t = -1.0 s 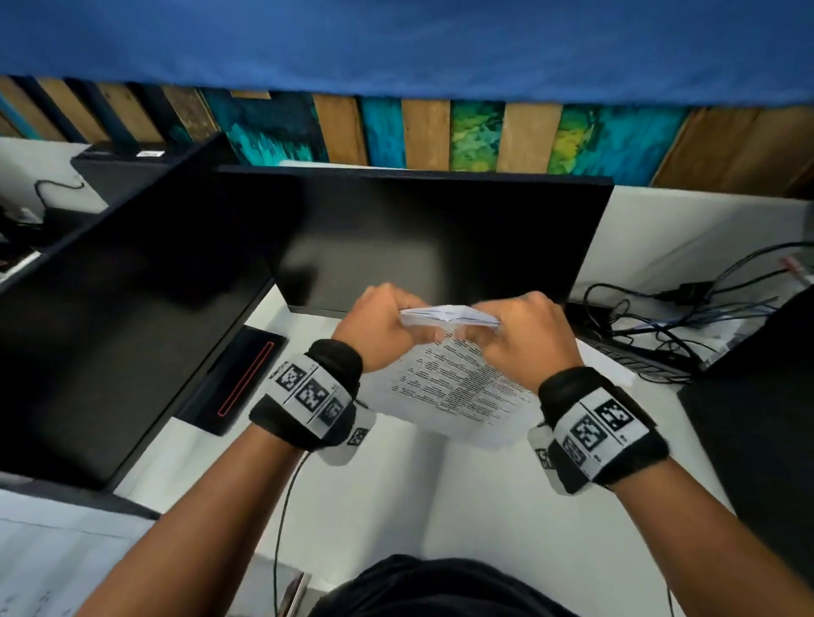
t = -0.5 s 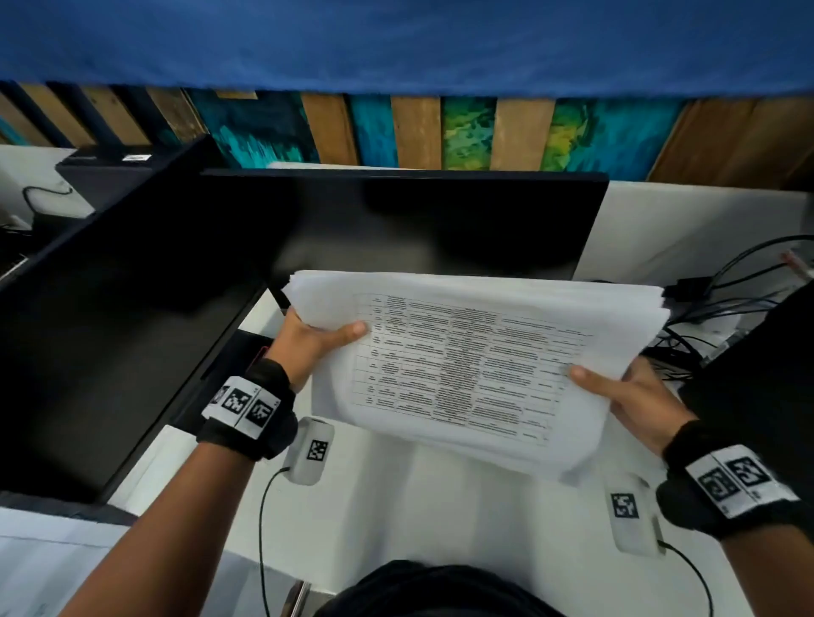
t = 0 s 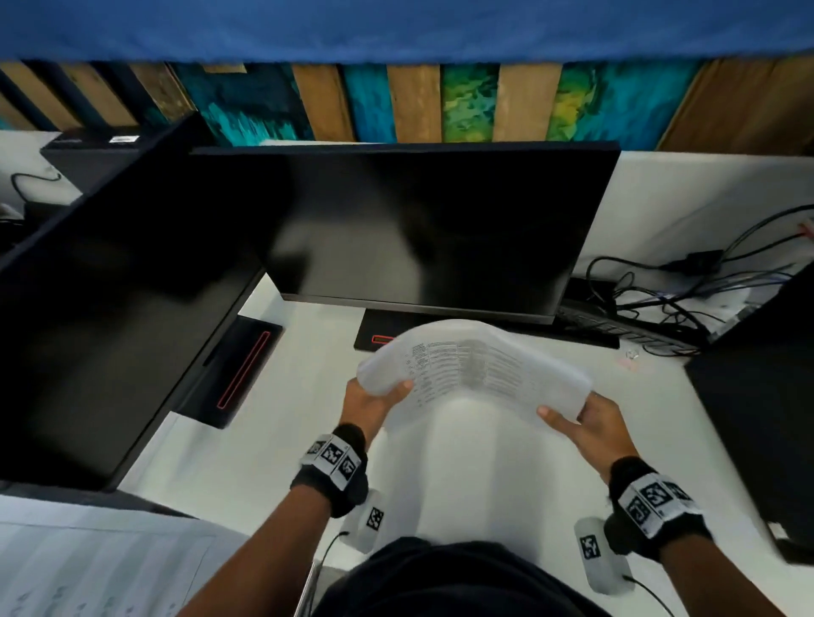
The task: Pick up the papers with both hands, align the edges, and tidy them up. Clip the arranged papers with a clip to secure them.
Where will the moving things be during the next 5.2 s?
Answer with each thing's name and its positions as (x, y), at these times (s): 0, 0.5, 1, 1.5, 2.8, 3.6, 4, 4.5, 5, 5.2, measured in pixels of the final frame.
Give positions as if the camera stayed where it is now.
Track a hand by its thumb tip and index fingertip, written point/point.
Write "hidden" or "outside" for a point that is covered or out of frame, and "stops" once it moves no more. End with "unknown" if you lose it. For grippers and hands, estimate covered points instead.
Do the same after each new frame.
stack of printed white papers: (473, 365) (477, 369) (468, 368) (511, 319) (484, 362) (423, 444) (424, 456) (429, 468) stops
small pink binder clip: (631, 360) (631, 360) (631, 360) (631, 360) (631, 360) (631, 360) (601, 366) (516, 406) stops
left hand: (413, 382)/(401, 362) (394, 340)/(405, 354) (413, 350)/(400, 350) (417, 292)/(374, 230) (457, 331)/(443, 318) (425, 400)/(409, 383) (429, 417)/(416, 396) (434, 430)/(420, 410) (435, 435)/(421, 413) (434, 436)/(419, 415)
right hand: (544, 413)/(549, 387) (558, 351)/(551, 351) (528, 367)/(537, 355) (547, 307)/(558, 287) (530, 309)/(540, 308) (632, 371)/(649, 363) (600, 367)/(608, 377) (517, 413)/(520, 405) (514, 418)/(521, 398) (517, 415)/(523, 396)

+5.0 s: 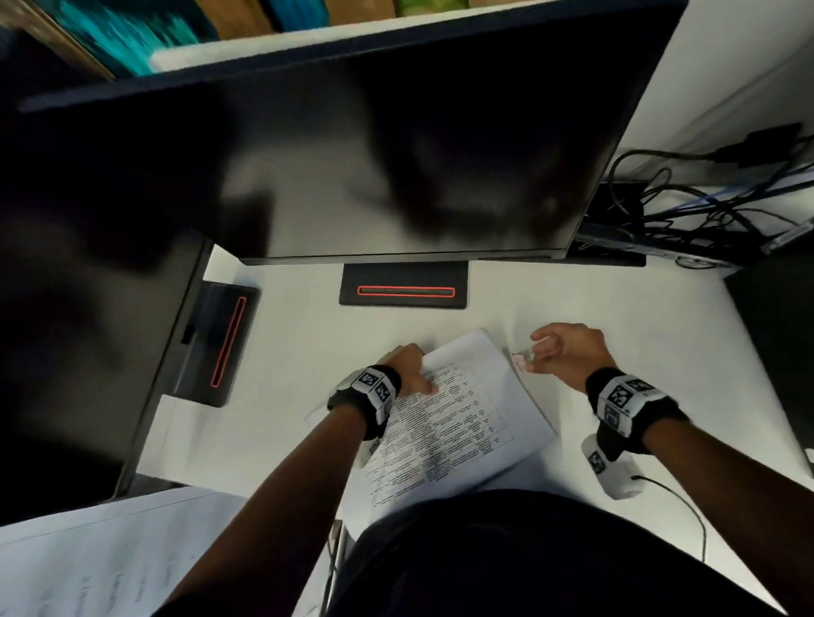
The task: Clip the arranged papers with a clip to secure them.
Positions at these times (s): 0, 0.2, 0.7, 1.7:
stack of printed white papers: (440, 426) (439, 424) (440, 427) (313, 387)
small pink binder clip: (521, 360) (521, 356) (513, 375) (317, 296)
left hand: (439, 392)/(423, 366) (437, 393)/(421, 368) (440, 394)/(424, 373) (259, 400)/(255, 400)
right hand: (523, 370)/(530, 346) (526, 366)/(533, 345) (519, 379)/(524, 363) (371, 313)/(368, 302)

